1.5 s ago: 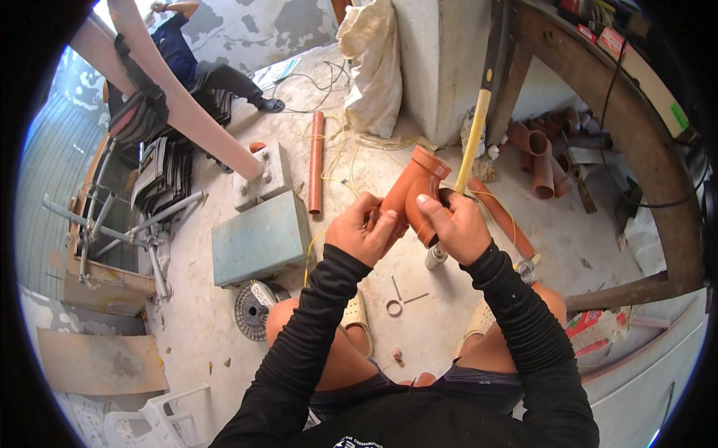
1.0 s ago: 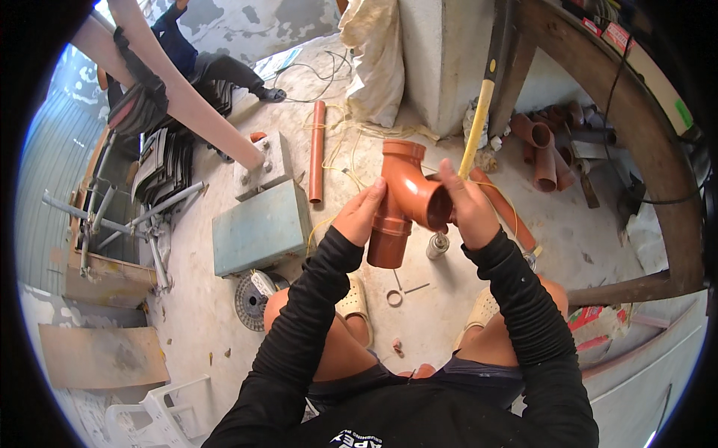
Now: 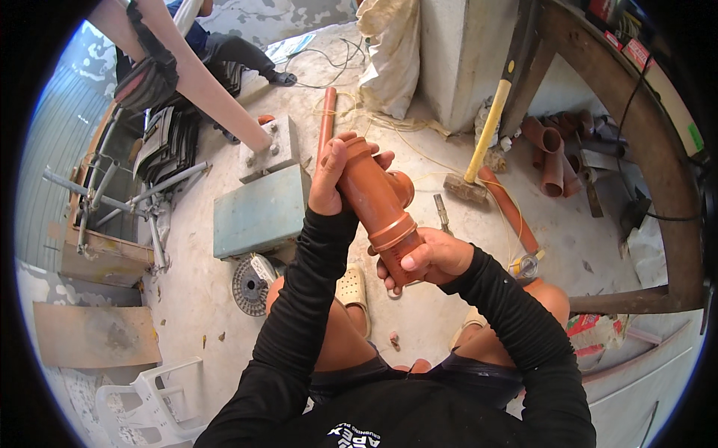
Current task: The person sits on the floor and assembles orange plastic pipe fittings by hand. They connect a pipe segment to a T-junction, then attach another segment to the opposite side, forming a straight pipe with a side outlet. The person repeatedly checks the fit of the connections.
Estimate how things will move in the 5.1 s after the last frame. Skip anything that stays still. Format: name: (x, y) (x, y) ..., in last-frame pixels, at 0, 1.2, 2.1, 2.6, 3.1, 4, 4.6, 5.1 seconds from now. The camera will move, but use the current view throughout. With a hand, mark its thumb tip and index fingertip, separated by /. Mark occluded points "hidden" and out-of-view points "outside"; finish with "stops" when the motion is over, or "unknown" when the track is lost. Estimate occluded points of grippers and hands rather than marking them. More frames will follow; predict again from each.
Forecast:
orange plastic T-junction fitting: (371, 190) (382, 199) (381, 193) (388, 182) (388, 190) (387, 195) (384, 187) (385, 196)
short orange pipe segment: (404, 259) (404, 253) (400, 245) (403, 226) hidden hidden hidden hidden
left hand: (335, 143)/(356, 140) (360, 160)/(381, 165) (365, 148)/(373, 159) (392, 147)/(361, 167) (403, 206)/(386, 198) (415, 205)/(395, 212) (405, 183)/(391, 185) (396, 219)/(390, 198)
right hand: (401, 261)/(379, 255) (380, 274)/(385, 250) (380, 257)/(383, 241) (383, 231)/(403, 209) (402, 252)/(406, 232) (406, 235)/(421, 211) (408, 213)/(427, 197) (405, 243)/(410, 225)

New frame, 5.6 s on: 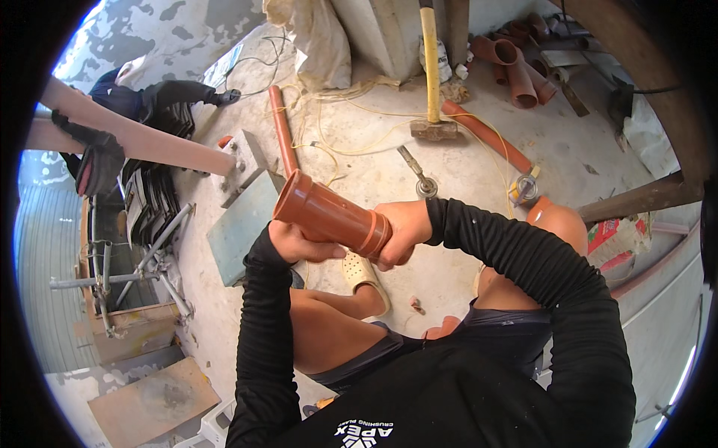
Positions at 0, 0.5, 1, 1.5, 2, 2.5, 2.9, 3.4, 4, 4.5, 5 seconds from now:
orange plastic T-junction fitting: (331, 217) (330, 182) (352, 177) (351, 163) (334, 227) (292, 164) (297, 156) (294, 160) (290, 155) (345, 227) (364, 242)
short orange pipe segment: hidden hidden hidden hidden (394, 285) (383, 254) (388, 202) (381, 213) (393, 166) (432, 110) (437, 118)
left hand: (341, 253)/(339, 204) (357, 189)/(340, 180) (371, 163)/(363, 181) (372, 194)/(359, 168) (344, 279)/(354, 220) (237, 190)/(301, 144) (257, 155)/(308, 140) (263, 155)/(297, 137) (247, 145)/(300, 130) (361, 226)/(344, 232) (375, 250)/(359, 244)
right hand: (381, 269)/(373, 257) (365, 223)/(375, 189) (385, 198)/(397, 172) (382, 204)/(387, 179) (389, 298)/(364, 292) (377, 294)/(368, 255) (386, 216)/(342, 154) (370, 243)/(332, 171) (378, 182)/(364, 139) (418, 95)/(425, 89) (411, 118)/(435, 91)

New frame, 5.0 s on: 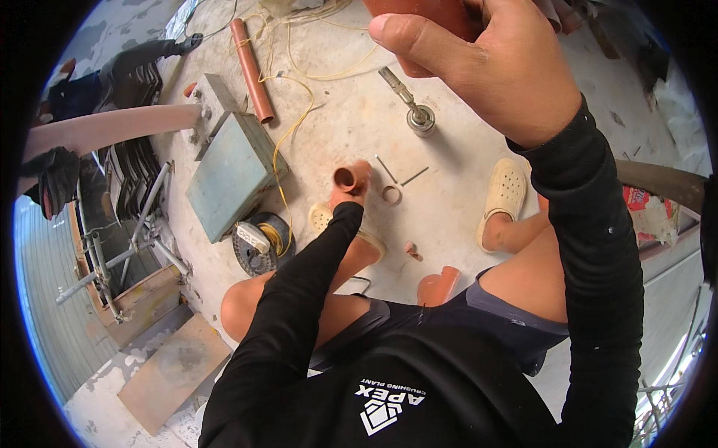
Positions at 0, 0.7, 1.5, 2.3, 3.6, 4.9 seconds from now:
orange plastic T-junction fitting: (352, 178) (303, 120) (272, 128) (298, 139) (288, 158) (262, 113)
short orange pipe segment: (424, 25) (433, 179) (353, 208) stops
left hand: (365, 186)/(347, 180) (301, 112)/(309, 127) (247, 126)/(282, 113) (271, 118)/(314, 113) (261, 127)/(305, 128) (249, 124)/(285, 105)
right hand: (364, 28)/outside (435, 201)/(422, 160) (360, 106)/(377, 95) (334, 159)/(323, 84) (323, 192)/(277, 97) (314, 137)/(334, 50)

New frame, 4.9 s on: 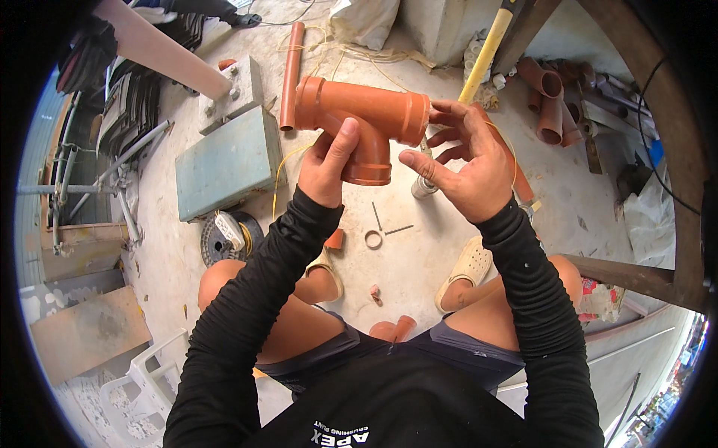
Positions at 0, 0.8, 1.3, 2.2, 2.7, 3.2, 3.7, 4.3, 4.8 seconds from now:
orange plastic T-junction fitting: (361, 121) (376, 127) (382, 129) (365, 170) (370, 145) (369, 153) stops
long grey steel nail: (398, 230) (398, 230) (398, 230) (398, 230) (398, 230) (398, 230) (396, 233) (385, 223) (384, 200)
left hand: (344, 123)/(359, 124) (374, 147)/(380, 140) (368, 149)/(377, 135) (437, 143)/(390, 123) (483, 215)/(466, 179) (420, 327)/(423, 283) (424, 362)/(425, 338) (428, 348)/(424, 325) (394, 252)/(393, 248)
right hand: (404, 160)/(436, 108) (443, 123)/(443, 102) (456, 118)/(444, 102) (413, 167)/(405, 153) (361, 152)/(376, 130) (360, 158)/(380, 137) (401, 240)/(401, 234) (389, 228)/(392, 224) (382, 227)/(388, 223)

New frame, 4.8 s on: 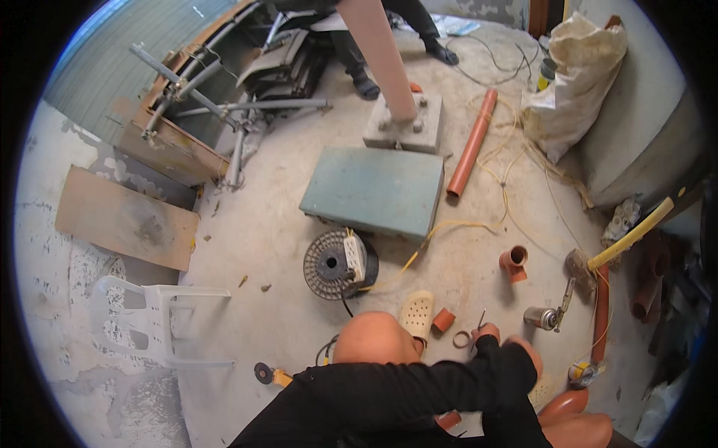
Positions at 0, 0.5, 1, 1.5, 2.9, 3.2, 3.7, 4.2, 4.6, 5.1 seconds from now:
long grey steel nail: (511, 317) (558, 298) (646, 263) (656, 255) (638, 298) (618, 316) (615, 309) (614, 299) (608, 298) (605, 297)
long dark nail: (481, 319) (555, 309) (503, 263) (530, 261) (558, 287) (601, 312) (600, 324) (598, 317) (598, 311) (592, 306)
left hand: (513, 375)/(511, 370) (534, 299)/(557, 289) (514, 242)/(502, 226) (518, 271)/(518, 253) (563, 268)/(554, 273) (592, 301)/(588, 303) (588, 321)/(583, 314) (589, 314)/(585, 307) (587, 317)/(580, 306) (580, 314)/(573, 302)
right hand: (477, 326)/(483, 324) (551, 300)/(545, 300) (660, 268)/(654, 269) (664, 276)/(661, 271) (657, 289)/(647, 281) (637, 291)/(625, 285) (629, 287)/(615, 284) (619, 296)/(611, 291) (621, 296)/(620, 271) (624, 298)/(628, 274)

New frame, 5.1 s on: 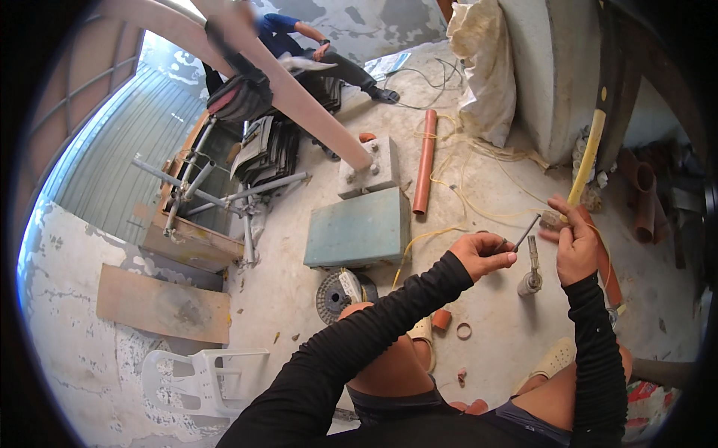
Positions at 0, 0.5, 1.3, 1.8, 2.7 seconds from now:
left hand: (513, 259)/(511, 252) (516, 266)/(513, 256) (514, 263)/(512, 254) (513, 263)/(509, 256) (455, 220)/(456, 210)
right hand: (559, 225)/(553, 201) (545, 225)/(542, 222) (539, 234)/(540, 222) (535, 238)/(538, 222) (505, 197)/(509, 195)

